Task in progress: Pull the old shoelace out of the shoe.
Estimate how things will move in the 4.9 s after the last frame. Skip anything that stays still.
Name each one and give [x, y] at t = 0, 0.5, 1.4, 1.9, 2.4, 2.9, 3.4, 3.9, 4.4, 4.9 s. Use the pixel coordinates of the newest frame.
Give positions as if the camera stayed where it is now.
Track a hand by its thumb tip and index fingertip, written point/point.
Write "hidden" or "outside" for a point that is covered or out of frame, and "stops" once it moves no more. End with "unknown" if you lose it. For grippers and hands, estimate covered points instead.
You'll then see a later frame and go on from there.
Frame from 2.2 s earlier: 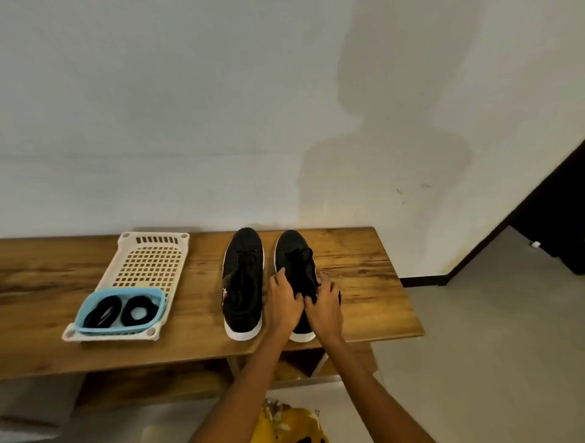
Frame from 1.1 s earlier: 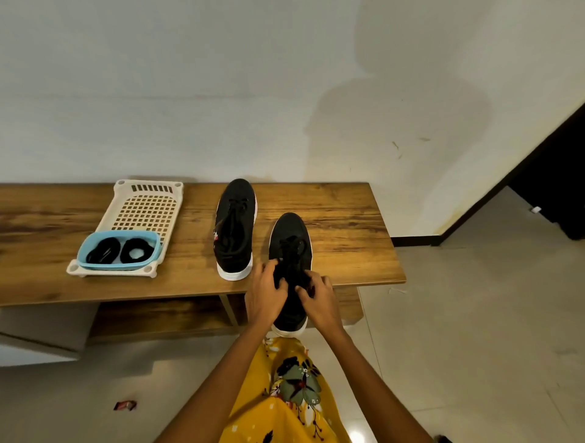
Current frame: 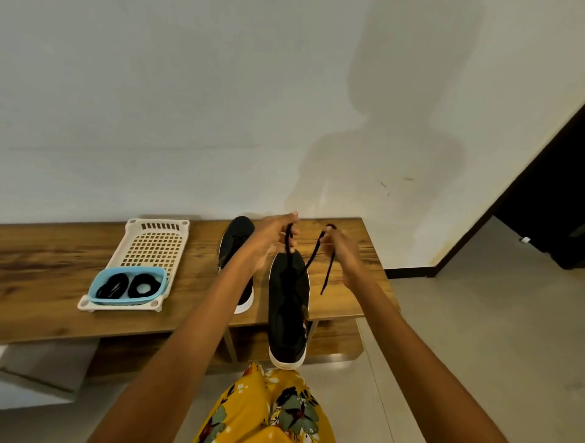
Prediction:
black shoelace: [302, 265] [284, 270] [289, 269] [284, 284] [299, 261] [288, 287] [328, 270] [296, 285] [289, 285] [291, 284]
left hand: [297, 215]/[302, 223] [285, 234]/[288, 235] [287, 297]/[288, 284] [281, 290]/[283, 286] [288, 289]/[285, 286] [288, 289]/[284, 287] [290, 291]/[284, 291] [284, 288]/[285, 284] [280, 290]/[281, 293] [287, 288]/[288, 285]
right hand: [327, 229]/[322, 233] [293, 295]/[294, 290] [295, 258]/[296, 263] [296, 306]/[282, 286] [310, 211]/[309, 217] [288, 296]/[292, 286] [343, 218]/[331, 221] [289, 300]/[294, 286] [292, 289]/[294, 288] [290, 290]/[289, 288]

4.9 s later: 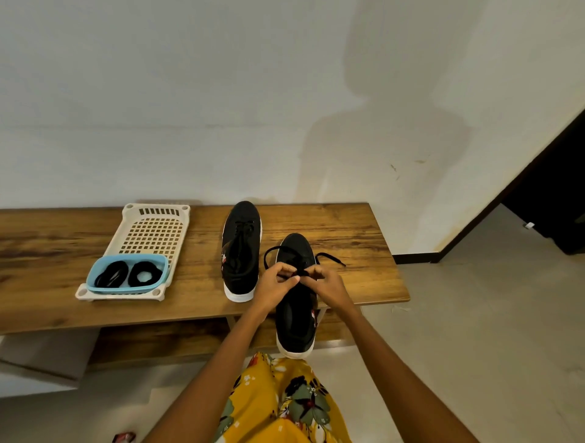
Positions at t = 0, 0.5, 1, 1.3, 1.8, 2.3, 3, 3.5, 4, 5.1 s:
black shoelace: [299, 272] [301, 267] [302, 271] [305, 277] [302, 276] [319, 260] [301, 271] [297, 277] [311, 261] [298, 271]
left hand: [296, 276]/[297, 273] [304, 274]/[303, 276] [300, 278]/[302, 272] [298, 277]/[302, 272] [288, 271]/[294, 275] [269, 230]/[274, 240] [297, 278]/[294, 276] [293, 280]/[289, 278] [261, 246]/[268, 247] [277, 258]/[272, 248]
right hand: [299, 278]/[298, 276] [305, 269]/[299, 264] [304, 275]/[304, 275] [310, 279]/[308, 279] [316, 275]/[303, 277] [374, 212]/[371, 224] [313, 274]/[318, 275] [295, 281]/[300, 284] [354, 218]/[353, 232] [297, 296]/[309, 272]

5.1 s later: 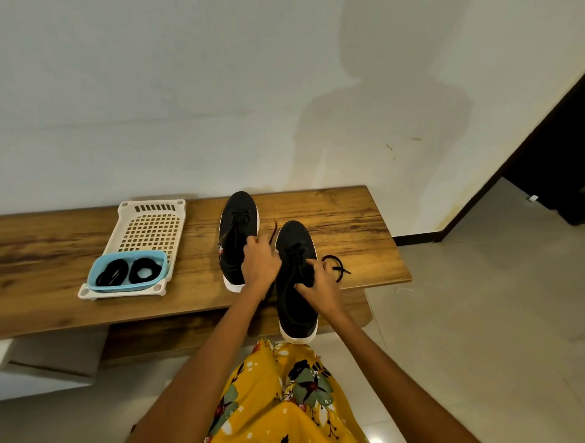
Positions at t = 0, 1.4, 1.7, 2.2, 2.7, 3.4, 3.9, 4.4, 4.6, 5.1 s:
black shoelace: [296, 258] [294, 261] [290, 256] [289, 222] [283, 247] [300, 231] [291, 247] [308, 237] [310, 240] [321, 232]
left hand: [274, 246]/[268, 236] [300, 264]/[302, 262] [275, 244]/[282, 246] [303, 255]/[306, 261] [278, 243]/[290, 244] [284, 264]/[281, 253] [282, 265]/[285, 260] [308, 232]/[305, 234] [319, 225]/[316, 230] [302, 244]/[307, 253]
right hand: [297, 282]/[308, 258] [277, 226]/[290, 237] [299, 261]/[291, 253] [286, 178]/[284, 183] [288, 254]/[290, 264] [308, 239]/[310, 233] [299, 250]/[299, 251] [299, 264]/[289, 262] [285, 257]/[292, 267] [338, 198]/[335, 205]

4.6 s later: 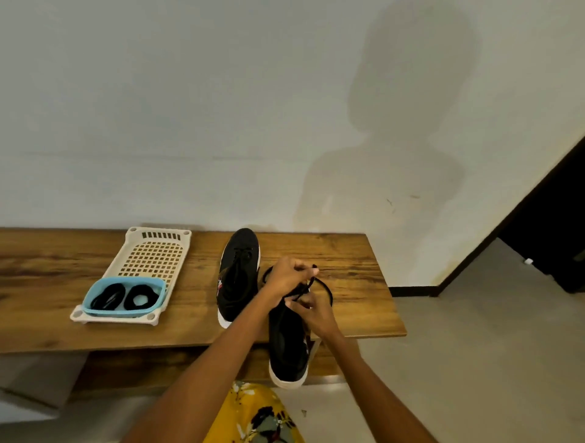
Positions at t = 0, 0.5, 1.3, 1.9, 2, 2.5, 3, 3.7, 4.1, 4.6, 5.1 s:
black sneaker with white sole: [289, 324] [292, 321] [289, 323] [288, 322] [288, 323] [289, 321] [285, 317] [285, 318] [287, 319] [284, 317] [288, 310]
black shoelace: [309, 284] [320, 277] [314, 284] [304, 289] [305, 288] [308, 287] [304, 281] [301, 282] [301, 282] [304, 277] [303, 269]
left hand: [319, 270]/[316, 275] [301, 287]/[304, 297] [292, 308]/[296, 298] [285, 299]/[286, 296] [287, 294]/[285, 295] [290, 291]/[287, 294] [290, 279]/[295, 286] [283, 276]/[293, 287] [290, 292]/[290, 294] [294, 264]/[294, 282] [271, 297]/[276, 294]
right hand: [283, 298]/[289, 309] [339, 245]/[335, 252] [329, 256]/[326, 258] [295, 315]/[302, 297] [301, 313]/[307, 300] [300, 314]/[295, 300] [293, 291]/[289, 295] [286, 293]/[284, 300] [301, 282]/[296, 286] [281, 288]/[284, 301] [308, 261]/[304, 262]

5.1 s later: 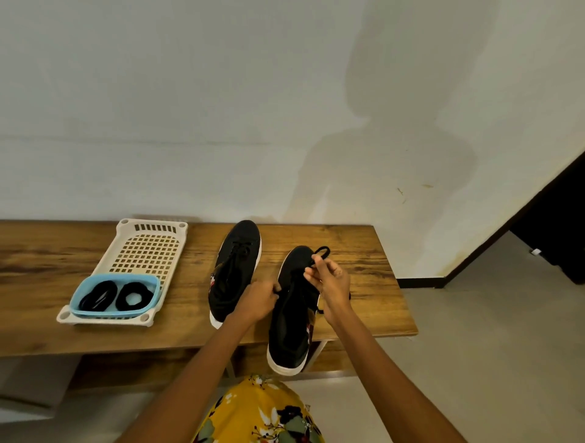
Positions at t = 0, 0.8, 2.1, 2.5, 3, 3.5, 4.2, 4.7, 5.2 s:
black shoelace: [309, 267] [307, 271] [312, 256] [314, 274] [313, 275] [308, 275] [304, 277] [292, 278] [286, 278]
left hand: [275, 295]/[279, 292] [293, 262]/[281, 265] [291, 282]/[291, 283] [293, 275]/[293, 281] [286, 296]/[289, 283] [265, 280]/[266, 284] [294, 283]/[293, 286] [288, 269]/[296, 274] [275, 275]/[282, 273]
right hand: [315, 258]/[310, 259] [317, 265]/[308, 268] [341, 207]/[336, 208] [284, 288]/[287, 300] [303, 287]/[303, 285] [304, 300]/[296, 283] [274, 254]/[278, 257] [290, 279]/[295, 286] [283, 271]/[284, 270]

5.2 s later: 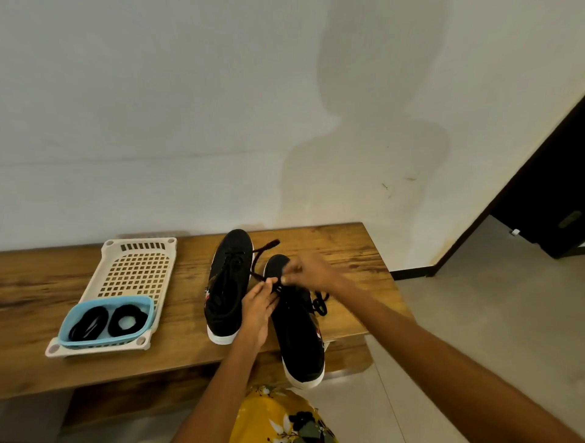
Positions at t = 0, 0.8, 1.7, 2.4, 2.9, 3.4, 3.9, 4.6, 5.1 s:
black shoelace: [283, 284] [305, 275] [310, 280] [312, 280] [317, 286] [317, 298] [308, 277] [299, 271] [308, 261]
left hand: [272, 281]/[279, 279] [294, 302]/[285, 285] [274, 303]/[273, 283] [282, 281]/[280, 277] [300, 273]/[292, 271] [291, 272]/[293, 277] [305, 253]/[303, 252] [284, 271]/[282, 283] [287, 286]/[287, 281]
right hand: [281, 277]/[281, 276] [298, 250]/[301, 253] [297, 276]/[298, 281] [285, 298]/[286, 290] [287, 295]/[283, 294] [300, 263]/[299, 268] [285, 297]/[282, 289] [289, 274]/[286, 284] [331, 226]/[325, 227]

